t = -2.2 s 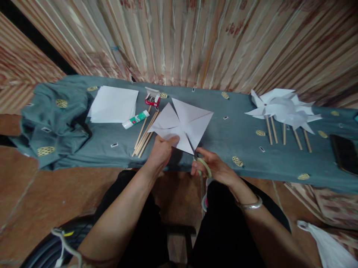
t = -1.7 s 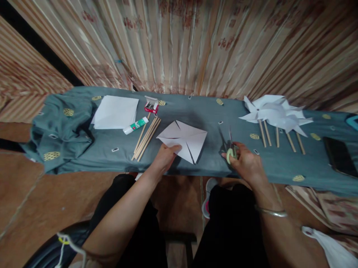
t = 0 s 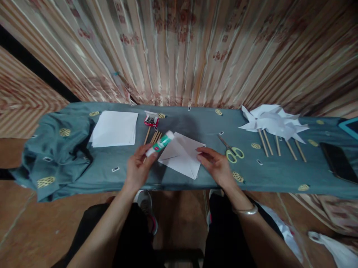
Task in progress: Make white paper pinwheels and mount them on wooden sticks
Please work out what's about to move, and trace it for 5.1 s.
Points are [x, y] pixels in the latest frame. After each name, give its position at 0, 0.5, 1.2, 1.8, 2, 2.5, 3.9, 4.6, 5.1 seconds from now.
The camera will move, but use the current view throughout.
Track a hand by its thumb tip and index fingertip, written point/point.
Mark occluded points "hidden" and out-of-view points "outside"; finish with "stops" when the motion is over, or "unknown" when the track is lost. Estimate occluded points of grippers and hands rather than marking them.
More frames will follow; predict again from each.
green and white glue stick: [161, 143] [204, 146] [204, 139] [197, 142] [196, 142] [190, 143] [186, 147] [190, 148] [191, 147]
white glue stick cap: [149, 152] [168, 160] [164, 150] [161, 144] stops
left hand: [155, 153]/[155, 147] [174, 162]/[174, 153] [171, 149]/[177, 142] [190, 176]/[191, 161] stops
right hand: [198, 156]/[197, 151] [202, 146]/[200, 149] [205, 139]/[204, 143] [194, 145]/[195, 146] [190, 146]/[194, 148] [186, 149]/[191, 149] [183, 156]/[187, 154] [186, 155]/[191, 155] [188, 153]/[193, 152]

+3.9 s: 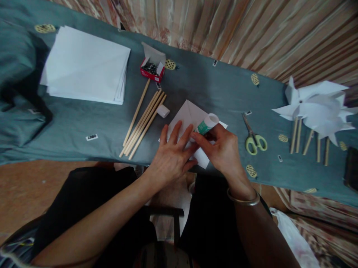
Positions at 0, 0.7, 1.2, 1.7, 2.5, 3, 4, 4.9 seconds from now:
green and white glue stick: [206, 125] [211, 127] [214, 125] [212, 123] [217, 125] [219, 130] [216, 128] [206, 133]
white glue stick cap: [163, 111] [163, 111] [163, 111] [163, 111] [163, 111] [163, 111] [183, 124] [181, 133]
left hand: [195, 161]/[200, 142] [195, 162]/[200, 145] [195, 162]/[202, 144] [195, 162]/[201, 145] [195, 162]/[201, 145] [187, 141]/[186, 121] [186, 133]/[188, 120] [188, 142]/[190, 129]
right hand: [193, 135]/[199, 133] [198, 135]/[204, 135] [201, 132]/[207, 132] [199, 129]/[204, 128] [213, 125]/[211, 131] [230, 126]/[219, 129] [221, 133]/[219, 124] [210, 138]/[209, 132]

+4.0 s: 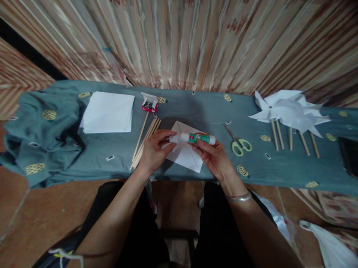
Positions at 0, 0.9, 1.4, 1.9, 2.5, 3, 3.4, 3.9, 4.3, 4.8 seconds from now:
green and white glue stick: [199, 138] [193, 143] [157, 135] [129, 134] stops
white glue stick cap: [174, 138] [173, 145] [142, 144] [119, 143] stops
left hand: [177, 144]/[177, 135] [178, 151]/[179, 141] [151, 146]/[148, 140] [129, 145]/[119, 132] [187, 168]/[188, 160] [184, 165]/[187, 162] [183, 165]/[186, 162] [184, 164]/[191, 157] stops
right hand: [198, 141]/[198, 135] [191, 145]/[192, 142] [190, 150]/[190, 143] [198, 170]/[194, 156] [205, 165]/[194, 156] [203, 162]/[194, 156] [196, 159]/[193, 159] [194, 154]/[193, 156] stops

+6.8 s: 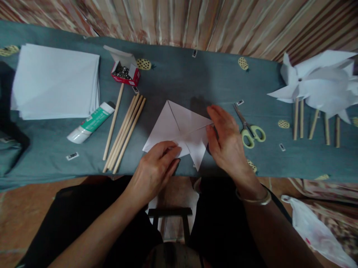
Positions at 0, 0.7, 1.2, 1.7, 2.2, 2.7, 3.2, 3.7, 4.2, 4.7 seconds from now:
white paper square with diagonal cuts (pinwheel): [181, 135] [170, 142] [169, 142] [167, 142] [167, 141] stops
left hand: [177, 160]/[181, 150] [150, 151]/[159, 145] [175, 172]/[177, 166] [172, 171]/[177, 164] stops
right hand: [209, 130]/[200, 112] [203, 156]/[197, 156] [200, 157]/[190, 151] [186, 159]/[181, 152] [181, 153]/[178, 153] [181, 153]/[177, 151] [180, 153]/[170, 150] [179, 152]/[165, 148] [175, 154]/[162, 145] [183, 155]/[168, 145]

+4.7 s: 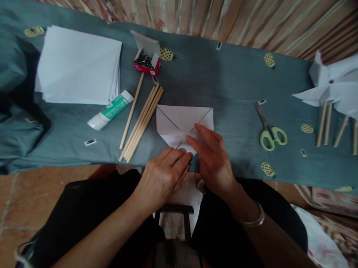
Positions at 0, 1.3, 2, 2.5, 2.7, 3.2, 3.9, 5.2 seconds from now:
white paper square with diagonal cuts (pinwheel): [184, 132] [185, 128] [213, 142] [217, 142] [215, 142] [213, 140] [212, 140] [210, 138]
left hand: [188, 165]/[193, 156] [200, 170]/[204, 154] [203, 171]/[210, 164] [214, 174]/[217, 167] [210, 174]/[215, 168] [209, 174]/[221, 164] [208, 172]/[218, 164] [208, 172]/[214, 165]
right hand: [201, 149]/[187, 138] [212, 120]/[213, 102] [236, 151]/[236, 139] [245, 166]/[231, 160] [233, 167]/[227, 161] [220, 157]/[218, 148] [219, 157]/[213, 153] [211, 156]/[201, 148]

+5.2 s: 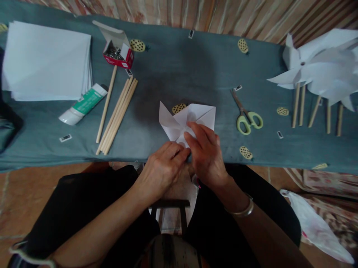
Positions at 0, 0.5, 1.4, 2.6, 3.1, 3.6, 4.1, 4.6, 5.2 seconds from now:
white paper square with diagonal cuts (pinwheel): [185, 127] [187, 128] [181, 127] [176, 124] [177, 124] [175, 123] [172, 121] stops
left hand: [185, 159]/[191, 153] [187, 159]/[193, 151] [172, 147]/[177, 138] [173, 154]/[174, 148] [178, 154]/[180, 150] [175, 150]/[177, 146] [174, 154]/[180, 148] [173, 150]/[179, 144] [171, 148]/[178, 142]
right hand: [188, 144]/[178, 137] [210, 113]/[203, 94] [218, 124]/[214, 119] [198, 144]/[190, 135] [204, 143]/[195, 135] [189, 142]/[183, 140] [181, 133]/[177, 122] [184, 139]/[173, 132] [183, 138]/[175, 131]

